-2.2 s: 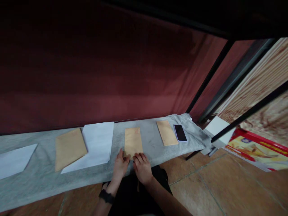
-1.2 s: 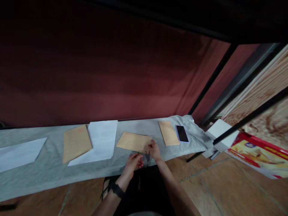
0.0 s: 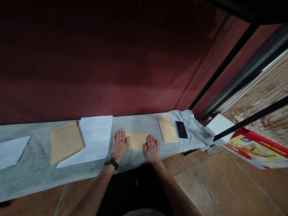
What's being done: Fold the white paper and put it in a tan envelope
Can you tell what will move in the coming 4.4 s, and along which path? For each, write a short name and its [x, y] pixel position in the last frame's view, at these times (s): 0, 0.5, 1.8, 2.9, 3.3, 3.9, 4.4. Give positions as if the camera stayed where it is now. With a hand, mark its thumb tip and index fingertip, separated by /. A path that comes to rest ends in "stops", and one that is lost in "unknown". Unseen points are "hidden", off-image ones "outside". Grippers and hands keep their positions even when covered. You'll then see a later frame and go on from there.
tan envelope: [135, 142] [133, 141] [141, 136] [142, 136] [141, 136] [141, 135] [142, 133]
left hand: [129, 139]/[125, 133] [140, 152]/[142, 144] [146, 160]/[149, 150] [147, 157]/[149, 149] [148, 137]/[148, 131] [139, 154]/[142, 148] [140, 148]/[141, 147]
right hand: [146, 145]/[147, 137] [151, 137]/[149, 136] [142, 135]/[142, 128] [149, 160]/[148, 149] [149, 159]/[147, 150] [149, 158]/[147, 149] [153, 150]/[153, 145]

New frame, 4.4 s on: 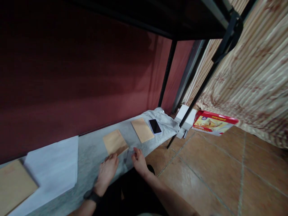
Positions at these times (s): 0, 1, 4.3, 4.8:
tan envelope: [115, 143] [115, 149] hidden [142, 131]
left hand: [115, 159]/[118, 157] [105, 162]/[104, 163] [120, 179]/[121, 175] [96, 177]/[96, 169]
right hand: [131, 156]/[130, 150] [122, 155]/[120, 153] unknown

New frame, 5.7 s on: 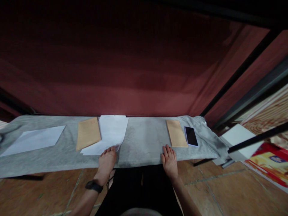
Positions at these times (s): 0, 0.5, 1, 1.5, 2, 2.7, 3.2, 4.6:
white paper sheet: [110, 134] [140, 142] [138, 139] [138, 137] [138, 137] [139, 138] [138, 137] [141, 135]
left hand: [112, 153]/[115, 150] [154, 159]/[157, 156] [147, 158]/[152, 154] [147, 157]/[152, 154] [148, 160]/[149, 153] [148, 160]/[150, 152] [148, 161]/[150, 153] [143, 147]/[145, 139]
right hand: [163, 156]/[163, 147] [160, 147]/[158, 143] [155, 146]/[154, 143] [153, 146]/[150, 141] [145, 143]/[143, 137] [144, 132]/[145, 127] [150, 149]/[147, 143] [149, 149]/[146, 142]

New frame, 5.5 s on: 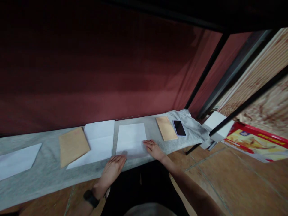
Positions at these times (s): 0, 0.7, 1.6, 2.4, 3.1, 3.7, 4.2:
white paper sheet: [132, 140] [131, 137] [132, 139] [134, 140] [138, 140] stops
left hand: [124, 161]/[127, 159] [122, 142]/[116, 133] [133, 143]/[129, 136] [136, 145]/[132, 138] [136, 145]/[137, 138] [140, 138]/[139, 132] [130, 141]/[126, 135]
right hand: [147, 148]/[142, 144] [146, 138]/[145, 138] [138, 138]/[140, 131] [147, 139]/[147, 138] [138, 139]/[138, 134] [145, 139]/[146, 133] [141, 139]/[143, 133]

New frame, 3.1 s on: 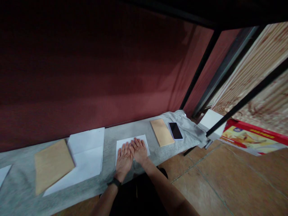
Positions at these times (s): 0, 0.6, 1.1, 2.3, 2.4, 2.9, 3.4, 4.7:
white paper sheet: [132, 149] [132, 149] [131, 149] [124, 145] [123, 145] [129, 153] [130, 152] [140, 140]
left hand: [129, 154]/[131, 146] [134, 146]/[132, 139] [122, 151]/[118, 144] unknown
right hand: [132, 147]/[132, 141] [139, 147]/[140, 140] [135, 147]/[137, 140] [143, 151]/[141, 142] [140, 156]/[136, 146] [143, 162]/[134, 158] [141, 166]/[134, 159] [141, 150]/[140, 151]

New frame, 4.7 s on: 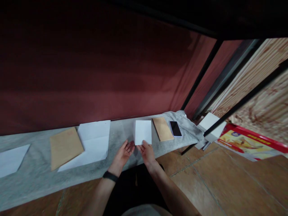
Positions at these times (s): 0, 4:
white paper sheet: [143, 133] [136, 141]
left hand: [128, 142]/[129, 143] [140, 150]/[139, 142]
right hand: [143, 141]/[143, 142] outside

